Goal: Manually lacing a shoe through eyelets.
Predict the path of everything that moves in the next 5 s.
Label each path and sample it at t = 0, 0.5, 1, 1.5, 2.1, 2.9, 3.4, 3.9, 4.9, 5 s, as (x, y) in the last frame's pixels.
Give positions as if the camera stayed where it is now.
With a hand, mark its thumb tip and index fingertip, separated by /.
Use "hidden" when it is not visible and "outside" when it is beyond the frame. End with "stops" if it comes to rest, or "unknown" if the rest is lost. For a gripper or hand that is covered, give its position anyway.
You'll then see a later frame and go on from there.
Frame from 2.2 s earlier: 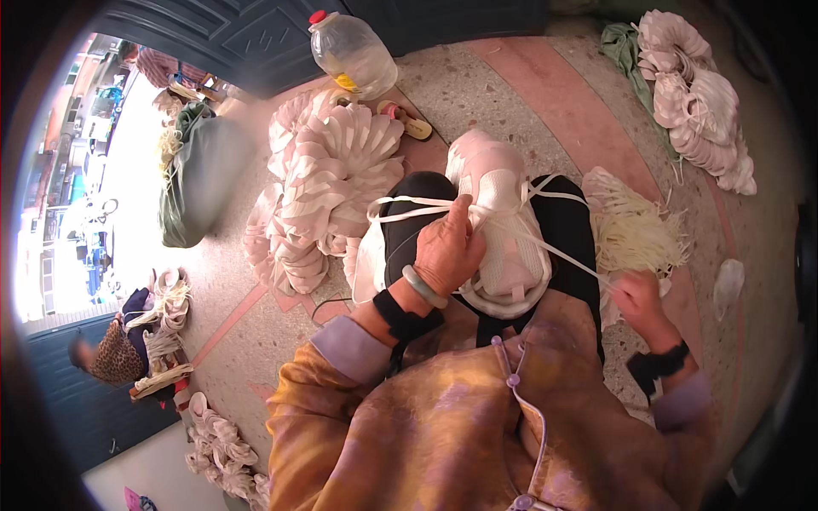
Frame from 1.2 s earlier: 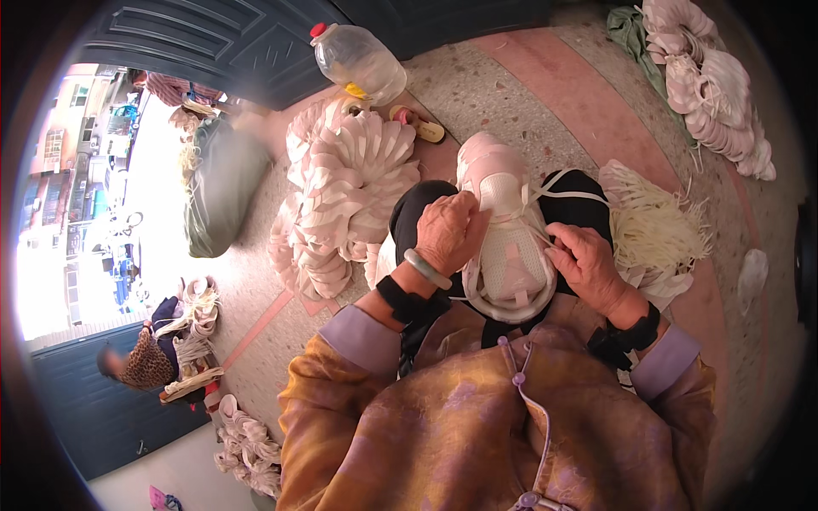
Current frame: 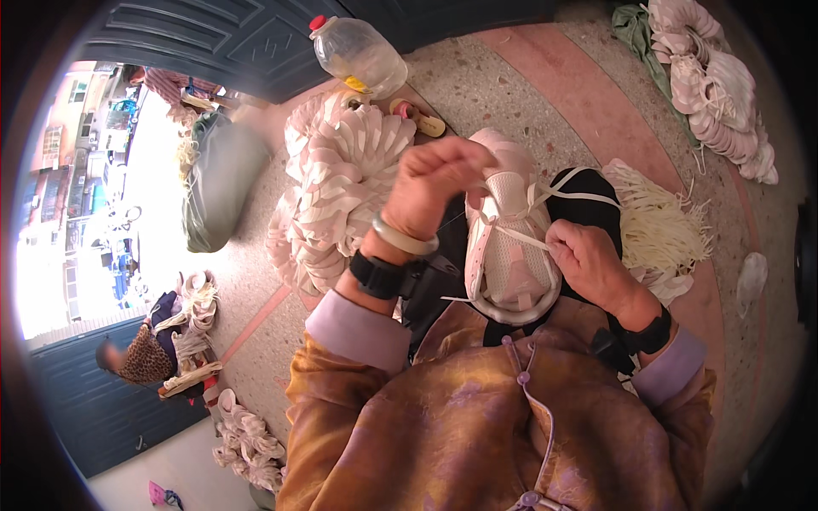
flat white shoelace: (514, 233) (524, 252) (517, 249) (530, 258) (543, 273) (525, 224) (481, 237) (465, 238) (469, 249) (469, 250)
left hand: (475, 161)/(490, 163) (468, 186)/(480, 193) (487, 208)/(474, 191) (510, 227)/(487, 159) (516, 233)/(508, 165) (514, 266)/(502, 269) (293, 342)/(296, 353) (192, 321)/(201, 324) (246, 331)/(254, 335) (247, 331)/(254, 335)
right hand: (553, 243)/(554, 243) (656, 334)/(657, 337) (589, 276)/(592, 253) (535, 249)/(529, 200) (542, 233)/(538, 225) (547, 247)/(538, 202) (540, 244)/(548, 194) (552, 204)/(548, 198) (522, 219)/(546, 228) (521, 219)/(546, 227)

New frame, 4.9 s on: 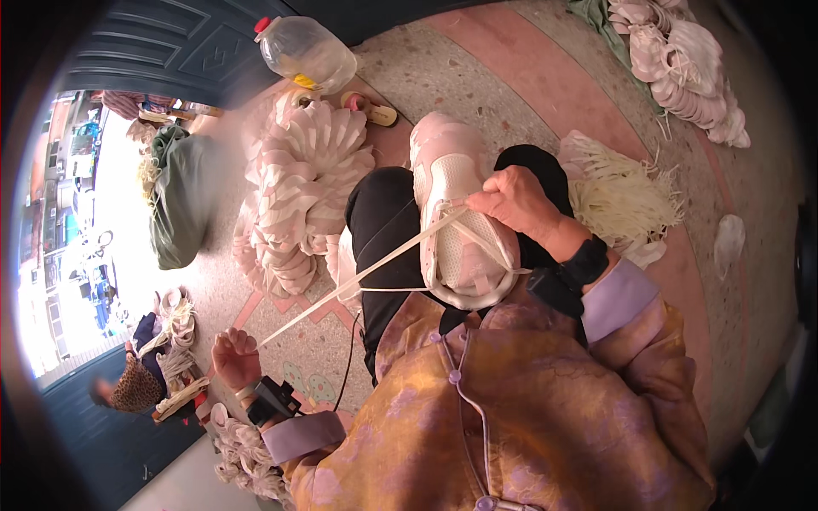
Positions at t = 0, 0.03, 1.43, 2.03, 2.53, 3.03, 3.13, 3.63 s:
flat white shoelace: (422, 236) (422, 237) (418, 239) (412, 249) (383, 255) (581, 217) (601, 226) (488, 218)
left hand: (218, 341)/(226, 344) (218, 341)/(226, 344) (220, 289)/(229, 283) (229, 258)/(232, 248) (196, 271)/(191, 253) (209, 214)/(206, 197) (220, 200)/(218, 184) (382, 167)/(380, 145)
right hand: (473, 201)/(501, 207) (473, 201)/(500, 206) (495, 265)/(500, 215) (502, 267)/(510, 216) (665, 283)/(657, 270) unknown

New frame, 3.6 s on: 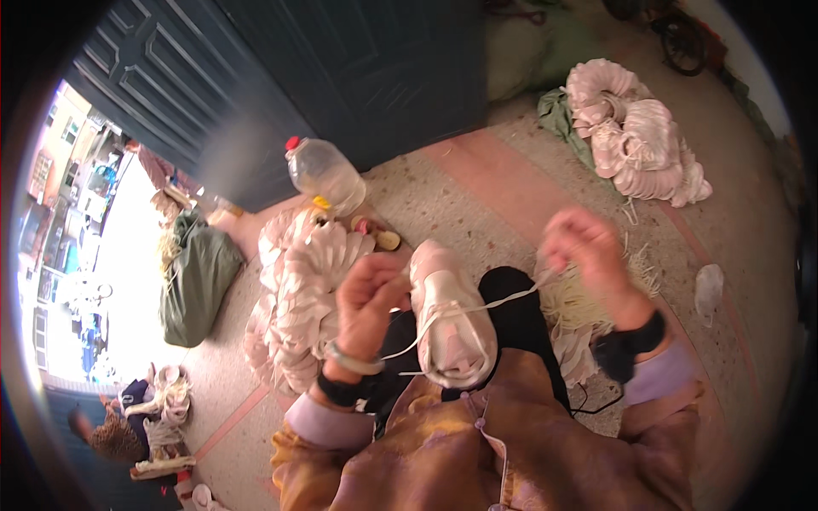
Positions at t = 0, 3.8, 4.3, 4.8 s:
flat white shoelace: (467, 310) (402, 68) (458, 210) (506, 281)
left hand: (399, 281)/(398, 266) (416, 66)/(381, 28) (487, 117)/(513, 129) (470, 341)/(468, 362)

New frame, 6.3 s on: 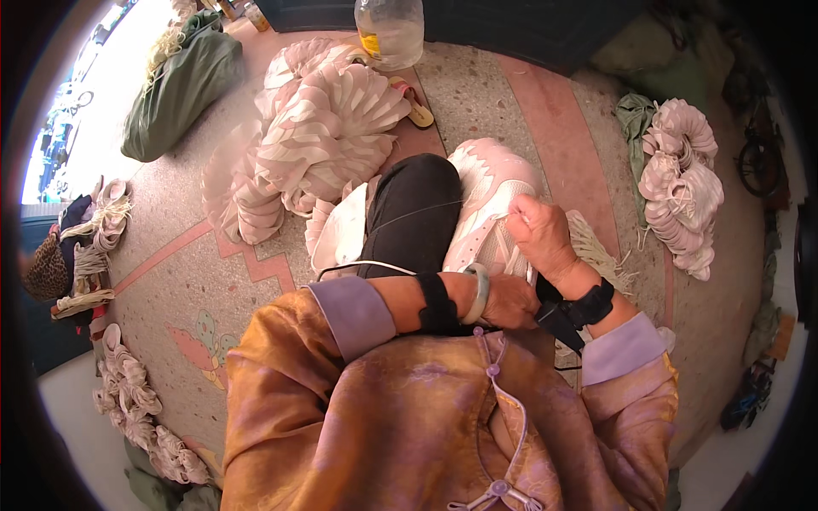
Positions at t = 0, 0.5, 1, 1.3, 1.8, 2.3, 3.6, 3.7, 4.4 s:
pink and white sneaker: (489, 215) (479, 214) (494, 217) (499, 218) (502, 225) (502, 225) (502, 225) (502, 225) (482, 294)
flat white shoelace: (511, 249) (501, 262) (508, 236) (505, 234) (509, 225) (523, 238) (505, 243) (509, 244) (590, 293)
left hand: (536, 326)/(523, 323) (541, 323)/(524, 323) (529, 330)/(516, 328) (523, 328)/(509, 325) (528, 326)/(506, 320) (558, 334)/(547, 328) (526, 367)/(522, 364) (535, 367)/(527, 364) (630, 268)/(610, 275)
right hand: (511, 212)/(515, 213) (494, 224)/(497, 223) (517, 210)/(517, 209) (523, 227)/(520, 222) (533, 224)/(536, 230) (518, 194)/(526, 189) (537, 205)/(537, 216) (539, 210)/(538, 221) (505, 276)/(526, 261)

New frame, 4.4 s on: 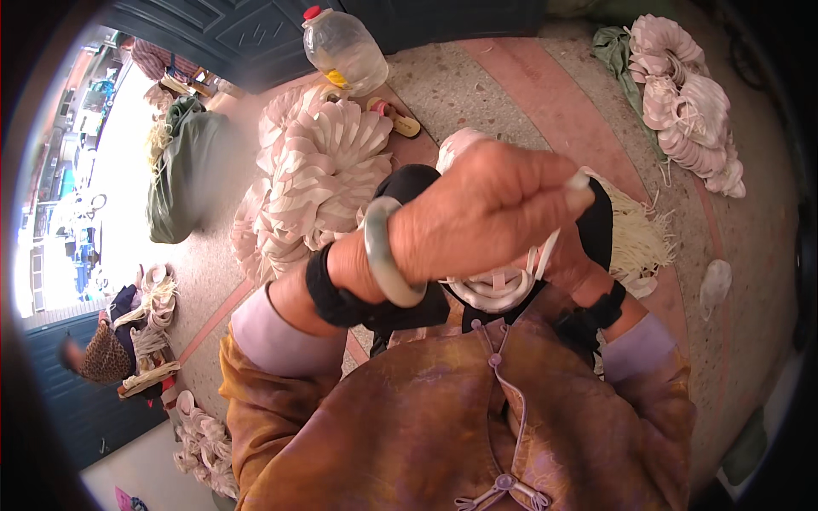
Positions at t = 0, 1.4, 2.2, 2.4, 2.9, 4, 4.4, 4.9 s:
pink and white sneaker: (489, 281) (461, 149) (457, 146) (453, 148) (487, 220) stops
flat white shoelace: (543, 255) hidden hidden hidden (483, 215) (491, 222) stops
left hand: (581, 213)/(567, 228) (626, 273)/(595, 278) (496, 252)/(478, 279) (523, 241)/(503, 269) (271, 220)/(276, 227) (327, 257)/(326, 256) (214, 268)/(217, 269) (340, 256)/(340, 268)
right hand: (506, 257)/(525, 235) (537, 247)/(528, 233) (517, 243)/(511, 233) (526, 250)/(522, 238) (655, 254)/(653, 250) (673, 267)/(674, 261) (735, 293)/(735, 287) (600, 272)/(599, 285)

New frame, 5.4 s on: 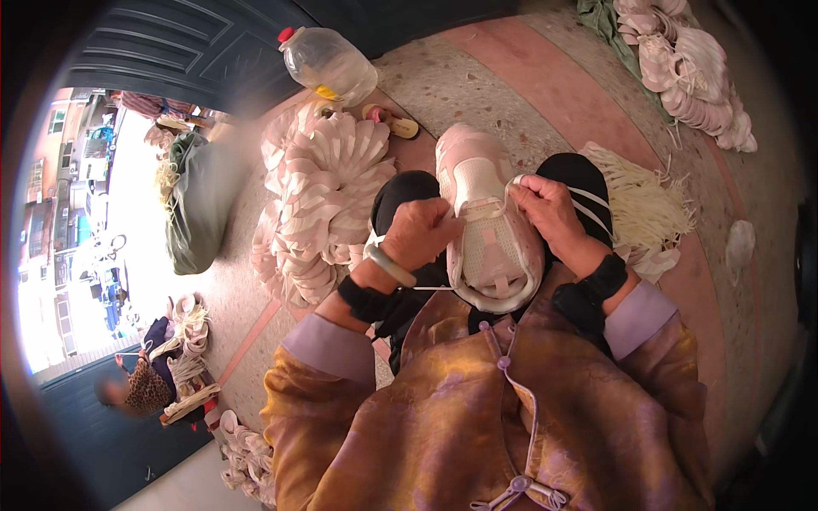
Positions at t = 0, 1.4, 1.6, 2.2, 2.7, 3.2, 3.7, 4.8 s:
flat white shoelace: (486, 204) (486, 211) (488, 211) (488, 210) (480, 217) (476, 220) (474, 217) (465, 212)
left hand: (457, 225)/(446, 231) (464, 205)/(456, 212) (469, 213)/(466, 211) (462, 206)/(462, 203) (439, 250)/(440, 256) (367, 224)/(377, 215) (433, 242)/(447, 241) (452, 235)/(454, 237)
right hand: (513, 189)/(516, 205) (517, 194)/(518, 205) (519, 193)/(519, 206) (523, 192)/(520, 204) (534, 204)/(533, 205) (525, 202)/(526, 203) (517, 200)/(518, 203) (491, 247)/(481, 225)

